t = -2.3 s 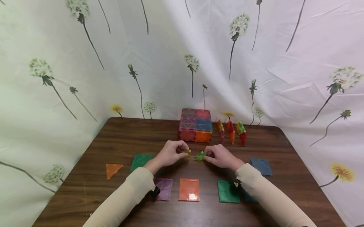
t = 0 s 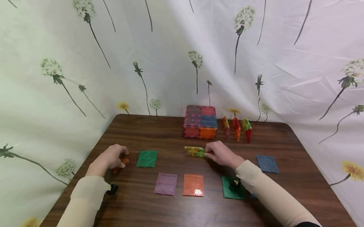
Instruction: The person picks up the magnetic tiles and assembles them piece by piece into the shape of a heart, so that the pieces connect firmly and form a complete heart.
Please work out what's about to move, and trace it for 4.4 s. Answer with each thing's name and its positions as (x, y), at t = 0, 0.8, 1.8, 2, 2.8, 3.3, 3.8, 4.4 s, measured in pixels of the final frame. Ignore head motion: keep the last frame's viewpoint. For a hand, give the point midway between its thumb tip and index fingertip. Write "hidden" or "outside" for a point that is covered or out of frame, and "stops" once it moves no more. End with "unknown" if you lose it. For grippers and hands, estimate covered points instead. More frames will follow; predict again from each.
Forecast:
orange triangle tile: (122, 163) (127, 149) (182, 153) (185, 153) (185, 153) (185, 153) (186, 154) (182, 153)
left hand: (120, 161) (124, 151) (174, 150) (176, 149) (180, 148) (180, 149) (179, 149) (146, 159)

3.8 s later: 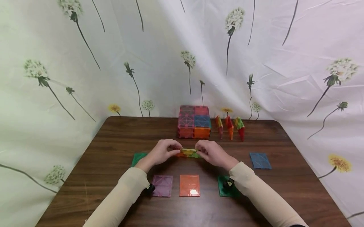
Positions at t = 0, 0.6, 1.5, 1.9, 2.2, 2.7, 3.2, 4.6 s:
green square tile: (138, 159) (143, 162) (167, 153) (173, 154) (174, 152) stops
orange, yellow and pink tile trapezoid: (219, 125) (219, 125) (219, 125) (219, 125) (219, 125) (219, 125) (219, 125) (226, 122)
left hand: (173, 150) (141, 162) (163, 152) (168, 155) (170, 152) stops
right hand: (189, 152) (188, 152) (188, 151) (189, 150) (189, 148) (190, 147) (202, 136) (225, 125)

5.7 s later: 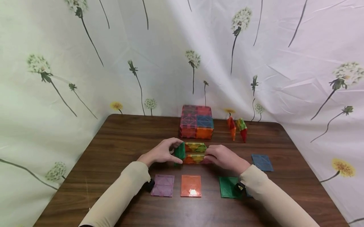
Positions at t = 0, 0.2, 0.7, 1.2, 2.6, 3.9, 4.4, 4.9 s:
blue square tile: (262, 163) (262, 163) (262, 163) (262, 163) (258, 162) (207, 153) stops
left hand: (176, 152) (176, 151) (177, 151) (177, 150) (177, 152) (177, 152) (169, 151) (159, 182)
right hand: (197, 159) (194, 159) (194, 158) (197, 158) (244, 161) (199, 152) (200, 154) (200, 155)

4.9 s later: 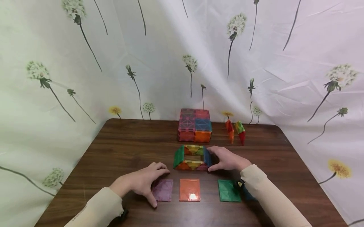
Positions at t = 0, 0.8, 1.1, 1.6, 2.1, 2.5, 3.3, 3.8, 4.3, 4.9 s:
light green triangle tile: (200, 151) (200, 151) (200, 151) hidden hidden hidden hidden hidden (203, 148) (203, 143)
orange triangle tile: (187, 151) (187, 151) hidden hidden hidden hidden hidden hidden (188, 147) (187, 143)
green square tile: (179, 156) (179, 156) (179, 156) (179, 156) (179, 154) (179, 154) (179, 155) (180, 151) (181, 151) (181, 148)
blue square tile: (208, 158) (207, 157) (207, 157) (207, 157) (206, 156) (206, 155) (206, 156) (207, 152) (208, 154) (209, 149)
purple square tile: (163, 190) (168, 159) (189, 151) (194, 153) (194, 153) (193, 153) (193, 153) (193, 151) (194, 161) (195, 157)
left hand: (158, 187) (165, 161) (182, 150) (187, 151) (176, 154) (176, 154) (176, 154) (176, 151) (179, 149) (179, 145)
right hand: (199, 159) (200, 158) (200, 158) (199, 159) (194, 155) (193, 154) (195, 156) (196, 152) (194, 150) (196, 146)

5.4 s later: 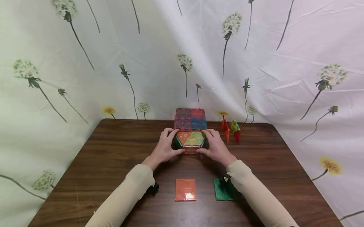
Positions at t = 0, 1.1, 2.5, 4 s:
yellow triangle tile: (191, 141) (184, 139) (170, 133) (169, 127)
light green triangle tile: (198, 137) (192, 137) (177, 136) (173, 132)
orange triangle tile: (183, 137) (178, 133) (170, 126) (173, 120)
blue square tile: (204, 144) (194, 147) (175, 146) (169, 140)
purple square tile: (191, 151) (183, 148) hidden hidden
multicolored tile box: (191, 120) (190, 120) (193, 129) (195, 131)
left hand: (174, 140) (168, 136) (159, 136) (164, 156)
right hand: (192, 140) (190, 136) (200, 133) (219, 130)

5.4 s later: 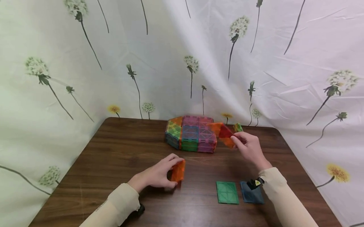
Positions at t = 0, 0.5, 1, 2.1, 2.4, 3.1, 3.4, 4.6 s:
orange square tile: (178, 171) (177, 165) (180, 160) (182, 160) stops
orange and red tile trapezoid: (224, 133) (206, 155) (199, 157) (197, 155) stops
yellow, green and red tile trapezoid: (238, 128) (238, 128) (238, 128) (238, 128) (238, 128) (239, 131) (240, 134) (214, 160)
left hand: (174, 171) (171, 165) (175, 160) (178, 161) stops
right hand: (223, 138) (208, 156) (198, 157) (197, 154) (213, 141) (235, 132) (239, 134) (214, 157)

